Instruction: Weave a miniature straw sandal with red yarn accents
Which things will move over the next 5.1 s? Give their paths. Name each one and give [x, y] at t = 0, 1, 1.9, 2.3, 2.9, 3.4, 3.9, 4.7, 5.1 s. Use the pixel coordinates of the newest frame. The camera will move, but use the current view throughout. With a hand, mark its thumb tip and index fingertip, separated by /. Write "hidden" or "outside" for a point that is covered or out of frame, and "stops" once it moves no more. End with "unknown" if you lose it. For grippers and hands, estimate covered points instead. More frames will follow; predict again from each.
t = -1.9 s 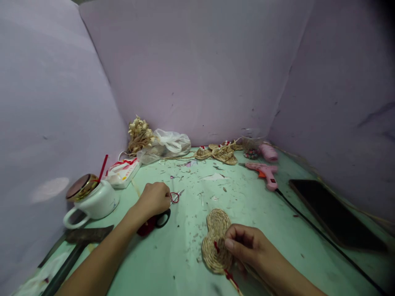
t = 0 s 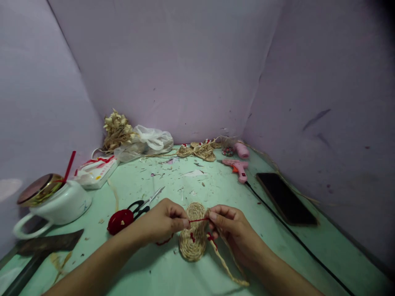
twisted straw cord: [233, 275] [224, 277] [217, 291] [215, 295] [215, 284] [215, 274] [219, 272] [220, 283] [216, 280]
left hand: [192, 225]/[187, 234] [194, 222]/[196, 231] [194, 229]/[194, 236] [195, 243]/[196, 251] [205, 221]/[203, 234] [202, 217]/[200, 223] [200, 219]/[196, 226] [200, 227]/[198, 231] [193, 227]/[196, 231]
right hand: [208, 215]/[209, 220] [204, 219]/[204, 222] [197, 240]/[196, 250] [201, 241]/[203, 252] [203, 222]/[204, 230] [203, 231]/[197, 238] [208, 215]/[210, 218] [202, 231]/[200, 235] [204, 247]/[196, 240]

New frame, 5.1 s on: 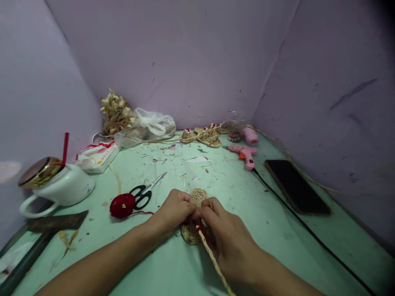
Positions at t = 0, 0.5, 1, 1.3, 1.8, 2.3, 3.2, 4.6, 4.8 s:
twisted straw cord: [216, 265] [216, 262] [208, 263] [209, 263] [209, 264] [212, 264] [223, 273] [224, 280] [220, 280]
left hand: [194, 213]/[196, 216] [198, 214]/[197, 216] [194, 219]/[194, 224] [188, 223]/[189, 231] [193, 210]/[198, 218] [194, 220]/[193, 227] [196, 216]/[199, 224] [194, 228]/[193, 229] [192, 227]/[190, 227]
right hand: [204, 233]/[197, 225] [205, 215]/[203, 217] [201, 222]/[200, 223] [198, 219]/[201, 219] [200, 220]/[199, 220] [203, 222]/[202, 221] [207, 218]/[203, 223] [212, 220]/[212, 228] [213, 218]/[213, 226]

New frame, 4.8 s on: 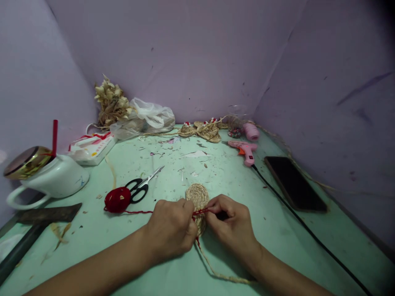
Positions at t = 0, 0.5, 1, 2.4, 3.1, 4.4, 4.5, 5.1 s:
twisted straw cord: [216, 275] [228, 251] [220, 243] [199, 256] [199, 261] [204, 253] [197, 253] [195, 253]
red yarn ball with loose strand: [118, 200] [115, 201] [114, 202] [113, 202] [115, 202] [114, 202] [113, 202] [119, 211]
left hand: [189, 221]/[187, 221] [196, 219]/[204, 211] [200, 203]/[200, 216] [200, 213]/[203, 221] [191, 212]/[190, 221] [194, 211]/[195, 219] [189, 205]/[190, 210] [135, 191]/[143, 185]
right hand: [211, 213]/[212, 221] [212, 203]/[213, 208] [219, 200]/[212, 199] [200, 209]/[207, 209] [205, 218]/[201, 223] [209, 197]/[209, 194] stops

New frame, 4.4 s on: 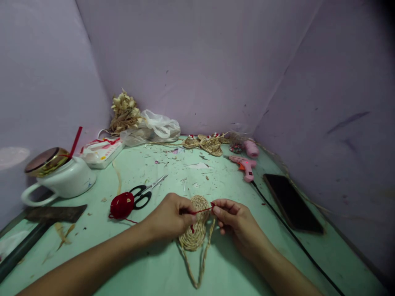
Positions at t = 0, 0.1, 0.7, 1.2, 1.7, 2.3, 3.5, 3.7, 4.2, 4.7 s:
black-handled scissors: [147, 190] [147, 190] [151, 187] [146, 156] [173, 178] [202, 231] [205, 227] [204, 228] [204, 228] [208, 240]
twisted straw cord: [203, 263] [197, 263] [194, 263] [195, 263] [200, 258] [211, 241] [211, 253] [211, 255] [211, 258] [215, 223]
red yarn ball with loose strand: [122, 206] [122, 206] [125, 215] [121, 206] [118, 202] [124, 206] stops
left hand: [196, 221]/[196, 229] [191, 214]/[191, 220] [140, 197]/[147, 192] [150, 165]/[151, 151] [173, 182]/[179, 179] [200, 254]/[203, 253] [209, 254]/[213, 234] [207, 255]/[210, 235] [202, 258]/[209, 236] [210, 271]/[209, 242]
right hand: [211, 208]/[211, 205] [211, 208]/[211, 207] [209, 208]/[210, 206] [209, 208]/[209, 206] [216, 201]/[217, 200] [222, 199]/[224, 200] [213, 209]/[215, 210] [213, 211]/[215, 212] [211, 213]/[214, 213] [218, 201]/[219, 200]

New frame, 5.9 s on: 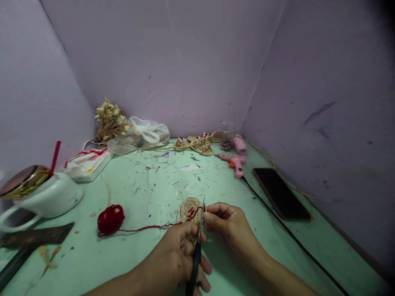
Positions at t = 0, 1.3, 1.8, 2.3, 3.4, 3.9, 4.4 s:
black-handled scissors: [199, 241] [184, 223] [151, 181] [149, 184] stops
twisted straw cord: [203, 226] [189, 264] [205, 265] [212, 268] [211, 271] [215, 269] [215, 273]
left hand: [204, 276]/[202, 240] [196, 235]/[191, 216] [153, 188]/[153, 186] [198, 223]/[194, 225] [196, 222]/[194, 222] [197, 221]/[193, 226] [196, 227]/[193, 226]
right hand: [200, 213]/[205, 213] [202, 212]/[203, 210] [202, 210]/[200, 205] [196, 227]/[196, 213] [192, 227]/[196, 222] [193, 224]/[196, 224] [193, 229]/[192, 212]

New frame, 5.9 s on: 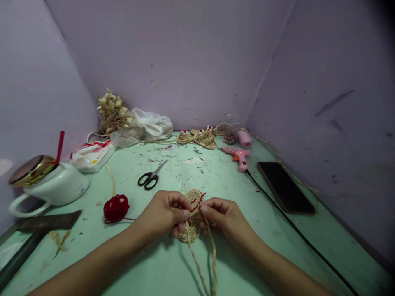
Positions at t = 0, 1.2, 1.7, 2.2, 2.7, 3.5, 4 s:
twisted straw cord: [214, 263] [226, 254] [225, 253] [212, 229] [199, 202] [190, 195] [194, 192]
red yarn ball with loose strand: [116, 208] [116, 208] [117, 208] [117, 208] [113, 201] stops
left hand: [196, 215]/[192, 213] [191, 215]/[207, 206] [193, 217]/[204, 213] [175, 210]/[188, 206] [160, 189]/[174, 185] [158, 186]/[165, 190] [163, 188]/[170, 191]
right hand: [198, 206]/[199, 214] [199, 210]/[202, 226] [197, 210]/[199, 223] [198, 217]/[197, 228] [209, 221]/[199, 196] [213, 202]/[204, 193] [221, 196]/[215, 194]

